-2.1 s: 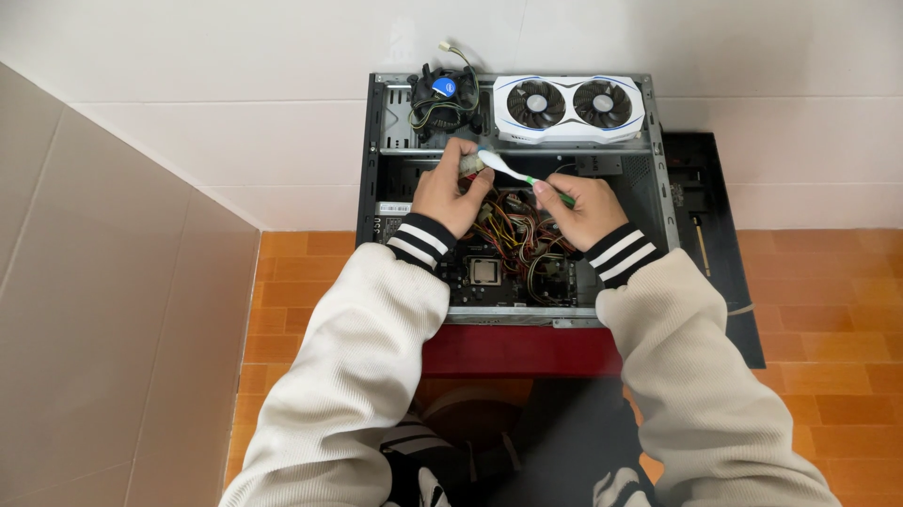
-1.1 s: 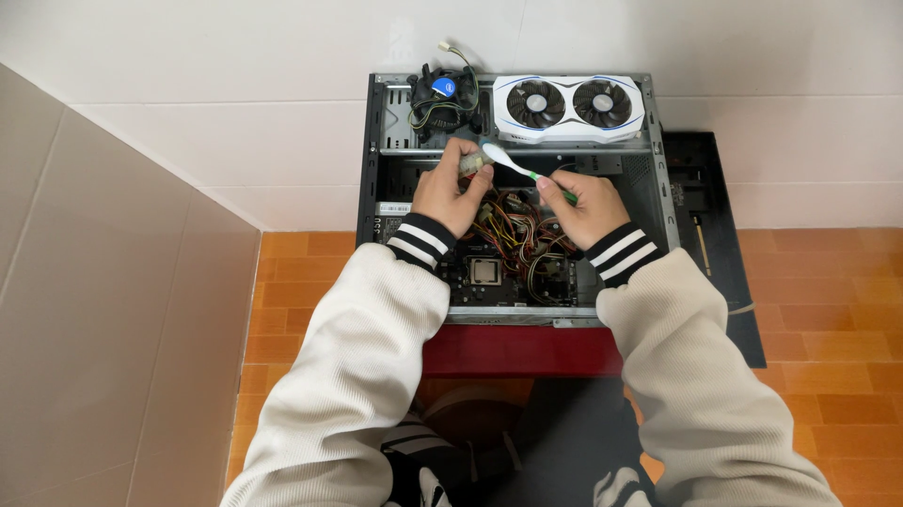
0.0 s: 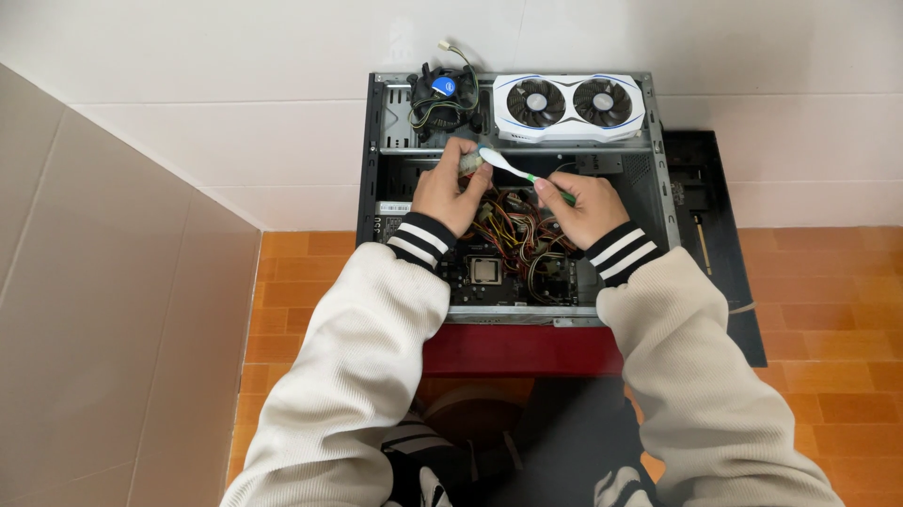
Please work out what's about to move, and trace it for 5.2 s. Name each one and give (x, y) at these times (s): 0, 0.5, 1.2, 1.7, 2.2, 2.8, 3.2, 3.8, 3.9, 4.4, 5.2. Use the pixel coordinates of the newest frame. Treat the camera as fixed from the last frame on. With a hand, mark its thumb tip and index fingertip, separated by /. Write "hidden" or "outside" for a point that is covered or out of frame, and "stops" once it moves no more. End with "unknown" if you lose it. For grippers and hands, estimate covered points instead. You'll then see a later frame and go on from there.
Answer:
left hand: (485, 166)/(479, 156) (485, 167)/(480, 157) (489, 163)/(483, 161) (491, 170)/(474, 153) (482, 177)/(465, 152) (479, 170)/(470, 156) (485, 170)/(474, 154) (486, 170)/(480, 152) (487, 168)/(479, 151) (487, 173)/(479, 154) (461, 176)/(484, 133)

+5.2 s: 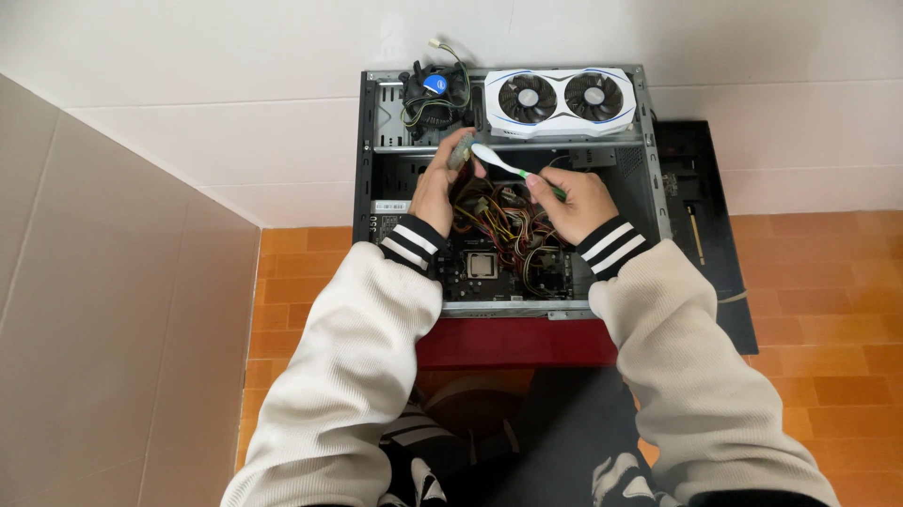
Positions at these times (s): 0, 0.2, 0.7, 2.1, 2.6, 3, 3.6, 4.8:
left hand: (455, 173)/(477, 129) (457, 170)/(475, 119) (477, 169)/(464, 117) (470, 168)/(471, 123) (468, 163)/(468, 125) (466, 161)/(460, 143) (475, 163)/(469, 150) (475, 165)/(467, 149)

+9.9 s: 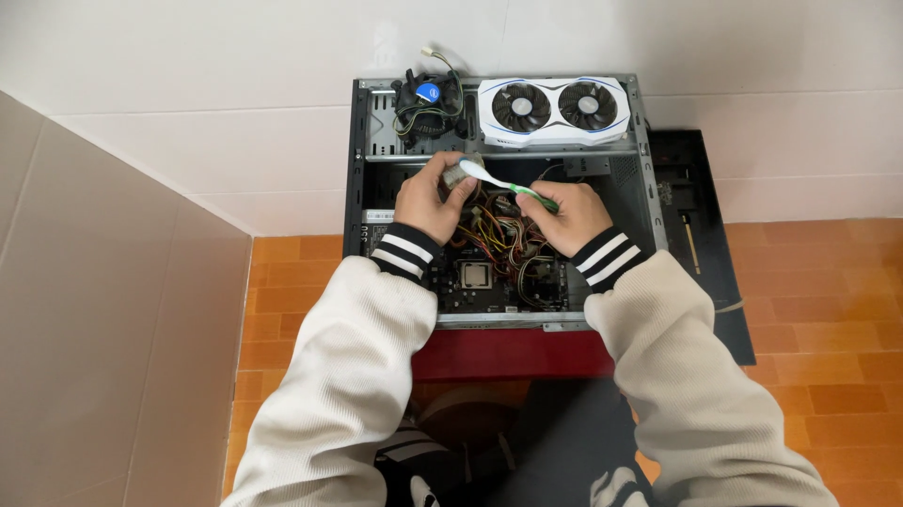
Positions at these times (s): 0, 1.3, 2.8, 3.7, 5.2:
right hand: (524, 196)/(529, 222) (515, 190)/(531, 224) (526, 179)/(551, 216) (523, 200)/(550, 234) (525, 199)/(536, 230)

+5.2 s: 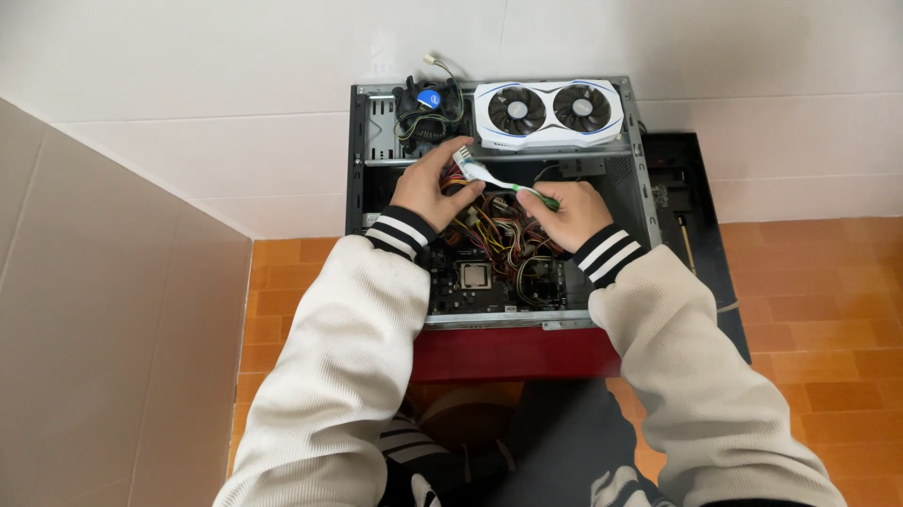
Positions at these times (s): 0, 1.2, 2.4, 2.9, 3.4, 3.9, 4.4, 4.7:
left hand: (482, 188)/(472, 139) (479, 185)/(454, 172) (478, 182)/(462, 166) (479, 178)/(464, 163) (478, 179)/(468, 157) (475, 182)/(462, 163) stops

